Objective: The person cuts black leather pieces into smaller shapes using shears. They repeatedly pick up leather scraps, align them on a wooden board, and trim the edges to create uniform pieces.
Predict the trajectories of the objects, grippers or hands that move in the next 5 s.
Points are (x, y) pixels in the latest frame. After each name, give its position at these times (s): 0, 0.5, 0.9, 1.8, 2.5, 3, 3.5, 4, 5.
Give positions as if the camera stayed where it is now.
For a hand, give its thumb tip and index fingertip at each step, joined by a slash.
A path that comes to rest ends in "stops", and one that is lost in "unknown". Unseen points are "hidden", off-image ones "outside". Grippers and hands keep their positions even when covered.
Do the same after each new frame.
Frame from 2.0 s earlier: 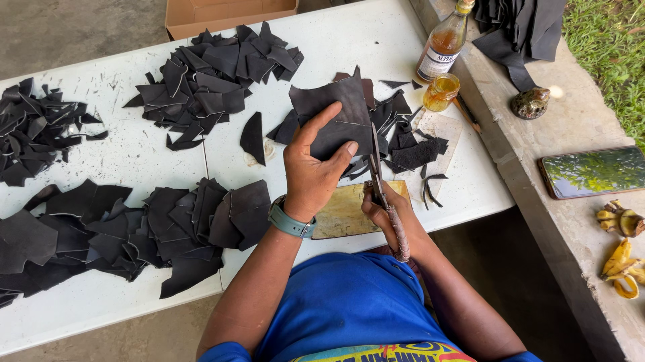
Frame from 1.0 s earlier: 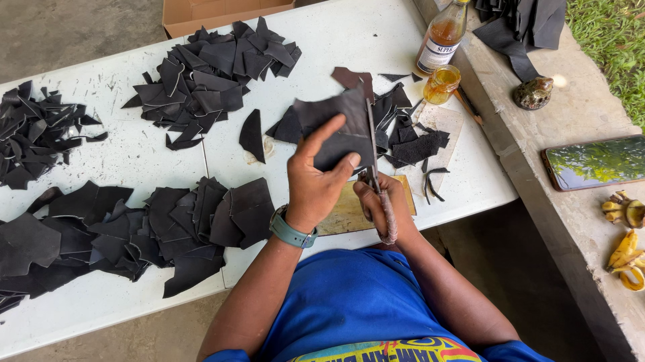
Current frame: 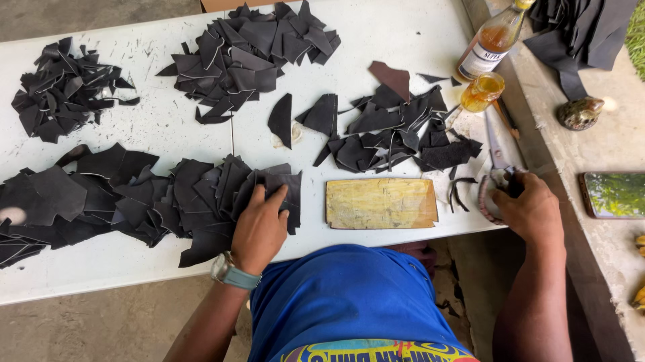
large shears with wrapped handles: (500, 169) (486, 161) stops
large squarish black leather patch: (277, 199) (267, 194) (260, 197) stops
small square black leather scrap: hidden hidden (358, 147) (353, 158) (335, 137) (334, 138) (331, 135) (328, 132) hidden
tapered black leather scrap: hidden hidden hidden (415, 95) (419, 99) (412, 105) (396, 120) (378, 128) hidden
left hand: (292, 211)/(284, 180) (299, 222)/(291, 194) (360, 157)/(345, 142) (354, 159)/(348, 146) (327, 137)/(322, 128) (323, 135)/(320, 129) (326, 137)/(318, 126) (325, 134)/(319, 125) (375, 131)/(369, 127)
right hand: (496, 193)/(512, 178) (431, 172)/(431, 163) (384, 153)/(374, 136) (420, 94)/(429, 86) (421, 112)/(431, 86) (414, 112)/(422, 91) (401, 120)/(405, 109) (382, 151)/(383, 147) (441, 186)/(438, 168)

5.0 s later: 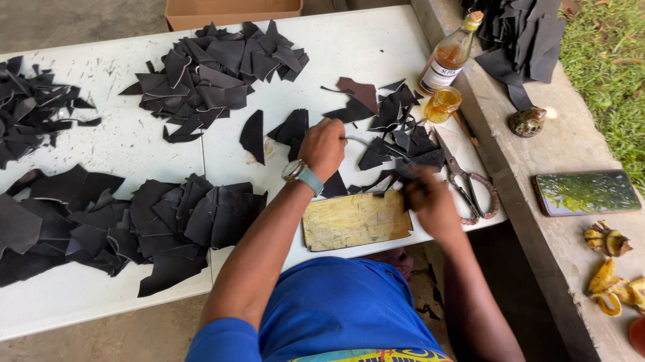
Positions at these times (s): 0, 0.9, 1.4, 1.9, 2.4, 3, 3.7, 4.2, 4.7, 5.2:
tapered black leather scrap: hidden (334, 185) (330, 183) (331, 183) (342, 194) (332, 202) stops
black leather scrap with scalloped edge: (407, 176) (358, 181) (357, 183) (356, 183) (366, 187) (352, 193) stops
left hand: (347, 139)/(341, 136) (336, 203)/(333, 177) (334, 200)/(329, 172) (334, 200)/(328, 171) (331, 194)/(333, 187) (313, 228)/(308, 205) (301, 209)/(293, 177) (289, 203)/(283, 171) (298, 211)/(300, 196) (307, 217)/(305, 198)
right hand: (412, 189)/(408, 172) (369, 185)/(370, 179) (369, 186)/(371, 178) (368, 186)/(370, 179) (381, 185)/(382, 172) (377, 226)/(379, 203) (407, 198)/(400, 192) (413, 200)/(405, 194) (403, 207)/(396, 200) (362, 179)/(358, 161)

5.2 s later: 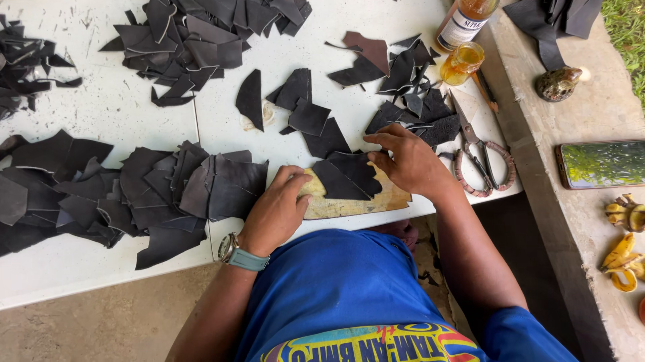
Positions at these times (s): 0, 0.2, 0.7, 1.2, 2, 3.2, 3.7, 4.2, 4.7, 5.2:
black leather scrap with scalloped edge: (358, 172) (356, 173) (364, 170) (359, 173) (361, 176) (365, 189) (370, 192) (371, 199) (364, 192) (362, 192)
left hand: (310, 199)/(308, 179) (312, 199)/(308, 175) (345, 176)/(349, 166) (333, 166)/(342, 160) (291, 147)/(340, 160) (342, 165)/(350, 169) (347, 168)/(350, 180) (346, 183)/(351, 167) (348, 177)/(345, 151) (347, 174)/(344, 157)
right hand: (369, 159)/(365, 140) (363, 177)/(366, 159) (368, 169)/(375, 158) (396, 138)/(359, 154) (416, 125)/(361, 151) (362, 171)/(360, 168) (384, 156)/(369, 169) (368, 186)/(367, 188) (363, 185)/(363, 188) (358, 182)/(362, 188)

